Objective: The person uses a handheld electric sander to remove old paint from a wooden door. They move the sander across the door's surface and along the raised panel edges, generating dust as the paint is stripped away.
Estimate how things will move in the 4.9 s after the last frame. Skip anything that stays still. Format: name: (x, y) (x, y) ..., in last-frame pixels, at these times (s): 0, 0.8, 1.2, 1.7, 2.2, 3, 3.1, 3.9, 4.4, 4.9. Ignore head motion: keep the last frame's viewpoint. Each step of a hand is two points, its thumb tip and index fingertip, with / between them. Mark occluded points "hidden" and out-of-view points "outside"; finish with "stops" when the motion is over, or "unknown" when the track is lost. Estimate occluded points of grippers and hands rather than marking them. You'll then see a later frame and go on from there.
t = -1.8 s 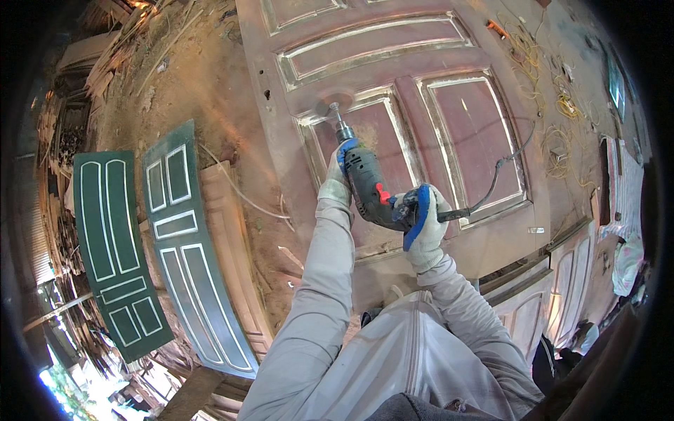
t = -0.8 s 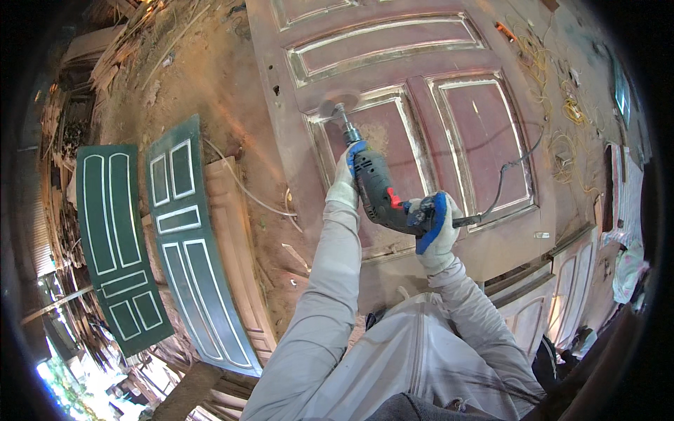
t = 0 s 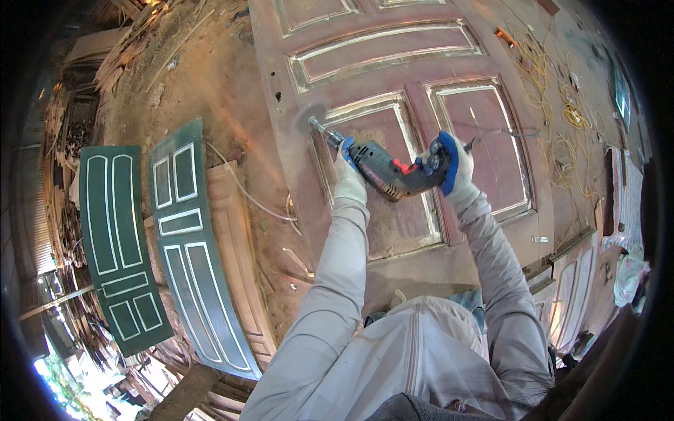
dark corded drill with sanding disc: (383, 171) (387, 190) (372, 191) (412, 180) (414, 188) (463, 323) (467, 325) (449, 318) (434, 322) (444, 319)
left hand: (348, 139)/(351, 141) (367, 148)/(369, 153) (353, 148)/(357, 155) (394, 135)/(398, 141) (400, 140)/(402, 144) (444, 282)/(448, 283) (450, 283)/(454, 284) (436, 272)/(436, 273) (423, 278)/(424, 279) (438, 275)/(437, 272)
right hand: (445, 133)/(438, 143) (456, 192)/(445, 200) (442, 198)/(428, 206) (481, 193)/(467, 199) (487, 210)/(472, 214) (528, 327)/(516, 334) (527, 329)/(515, 338) (503, 329)/(493, 334) (491, 334)/(479, 339) (494, 336)/(484, 341)

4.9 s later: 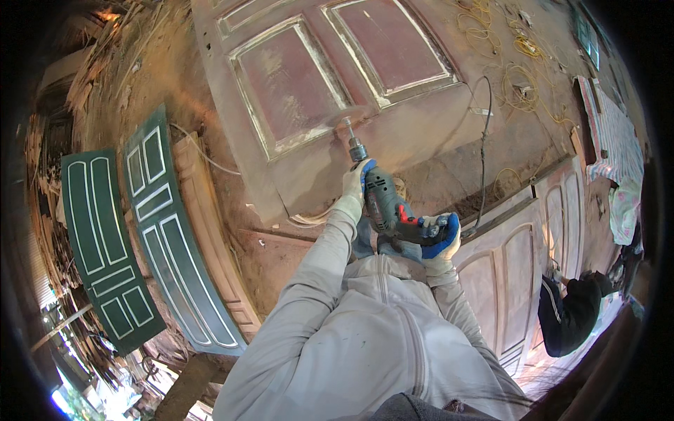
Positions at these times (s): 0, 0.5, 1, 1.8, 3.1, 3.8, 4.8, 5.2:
dark corded drill with sanding disc: (385, 205) (350, 217) (367, 213) (316, 232) (324, 208) (373, 197) (339, 209) (377, 187)
left hand: (368, 160)/(369, 162) (331, 177)/(335, 178) (353, 167)/(356, 171) (295, 192)/(300, 193) (301, 173)/(309, 176) (357, 153)/(361, 158) (324, 167)/(332, 170) (357, 147)/(365, 150)
right hand: (455, 216)/(443, 224) (420, 226)/(406, 233) (436, 229)/(421, 236) (380, 237)/(370, 243) (382, 190)/(374, 196) (440, 203)/(428, 208) (403, 211)/(391, 218) (459, 182)/(443, 189)

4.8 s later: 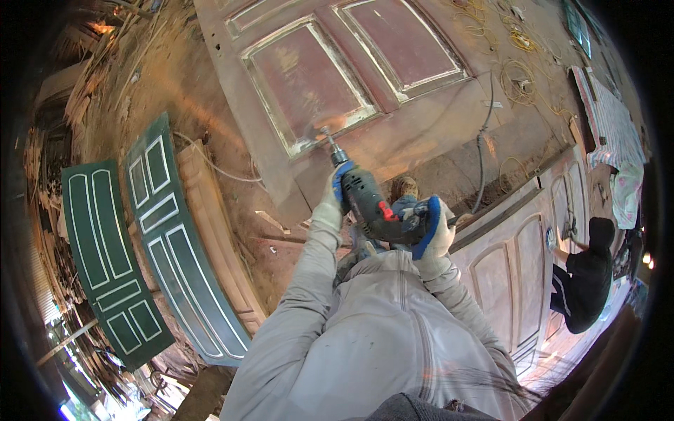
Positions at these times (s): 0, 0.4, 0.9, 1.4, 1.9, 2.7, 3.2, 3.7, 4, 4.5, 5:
dark corded drill with sanding disc: (369, 203) (406, 179) (409, 177) (405, 176) (402, 179) (376, 193) (364, 203) (344, 215) (354, 214) (386, 197) (402, 184)
left hand: (347, 163)/(354, 166) (380, 141)/(388, 144) (386, 141)/(392, 144) (382, 144)/(388, 147) (372, 143)/(378, 149) (355, 156)/(362, 159) (343, 166)/(350, 168) (324, 178)/(332, 179) (333, 176)/(340, 178) (369, 157)/(374, 161) (381, 148)/(386, 151)
right hand: (437, 199)/(426, 206) (486, 167)/(473, 175) (489, 165)/(478, 173) (485, 166)/(473, 174) (479, 166)/(470, 173) (454, 184)/(442, 191) (442, 197)/(429, 205) (420, 211)/(408, 219) (429, 218)/(415, 226) (459, 208)/(444, 215) (477, 180)/(466, 188)

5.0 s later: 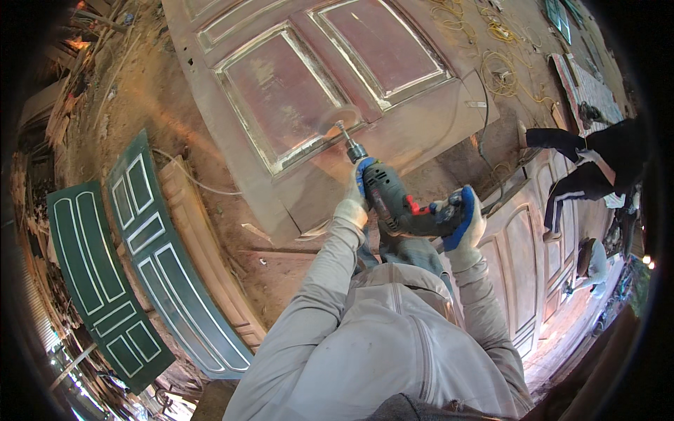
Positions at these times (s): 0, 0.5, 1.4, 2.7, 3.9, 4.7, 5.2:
dark corded drill with sanding disc: (391, 198) (428, 138) (428, 119) (392, 216) (284, 338) (203, 236) (212, 202)
left hand: (366, 160)/(372, 162) (386, 123)/(396, 121) (378, 111)/(389, 105) (362, 181)/(373, 184) (246, 328)/(255, 322) (185, 195)/(194, 192) (245, 162)/(248, 168)
right hand: (468, 191)/(456, 200) (478, 81)/(475, 90) (463, 57)/(460, 66) (483, 97)/(480, 79) (444, 356)/(459, 351) (340, 292)/(347, 288) (207, 280)/(228, 255)

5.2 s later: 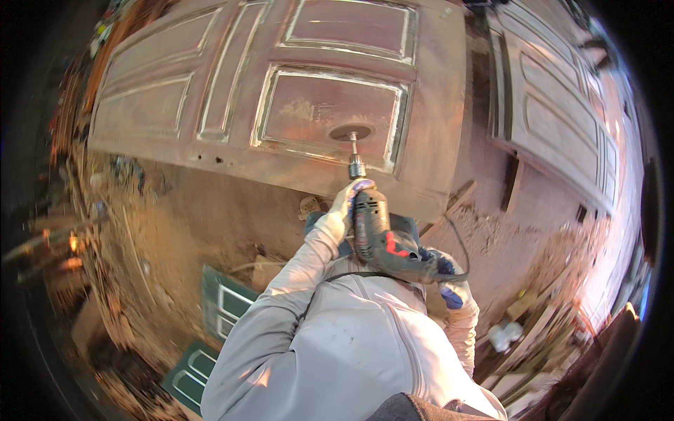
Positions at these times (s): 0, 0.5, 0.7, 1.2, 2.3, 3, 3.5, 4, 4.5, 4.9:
dark corded drill with sanding disc: (376, 232) (293, 229) (291, 228) (294, 232) (356, 250) (371, 246) (338, 240) (346, 240) (340, 242) (337, 241)
left hand: (366, 183)/(369, 186) (302, 184)/(304, 191) (301, 184)/(304, 190) (310, 189)/(316, 192) (377, 206)/(379, 210) (391, 204)/(388, 208) (359, 195)/(359, 206) (367, 198)/(365, 204) (356, 195)/(358, 205) (354, 195)/(355, 204)
right hand: (442, 283)/(431, 253) (355, 258)/(337, 265) (345, 259)/(328, 265) (341, 274)/(323, 275) (406, 297)/(386, 301) (425, 287)/(405, 293) (393, 281)/(374, 284) (397, 284)/(378, 286) (390, 282)/(372, 284) (391, 279)/(372, 283)

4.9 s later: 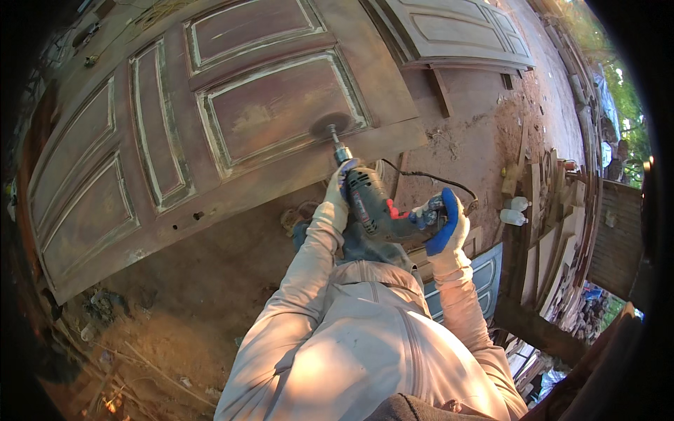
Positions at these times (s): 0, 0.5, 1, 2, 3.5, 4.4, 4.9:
dark corded drill with sanding disc: (373, 202) (351, 209) (403, 192) (352, 221) (412, 151) (252, 137) (248, 140)
left hand: (353, 159)/(359, 166) (326, 167)/(331, 170) (384, 152)/(385, 158) (325, 179)/(332, 182) (378, 120)/(382, 127) (239, 108)/(246, 113) (238, 111)/(244, 116)
right hand: (446, 192)/(435, 207) (426, 192)/(416, 207) (479, 181)/(470, 193) (426, 214)/(414, 228) (477, 137)/(470, 145) (320, 100)/(308, 113) (315, 107)/(302, 121)

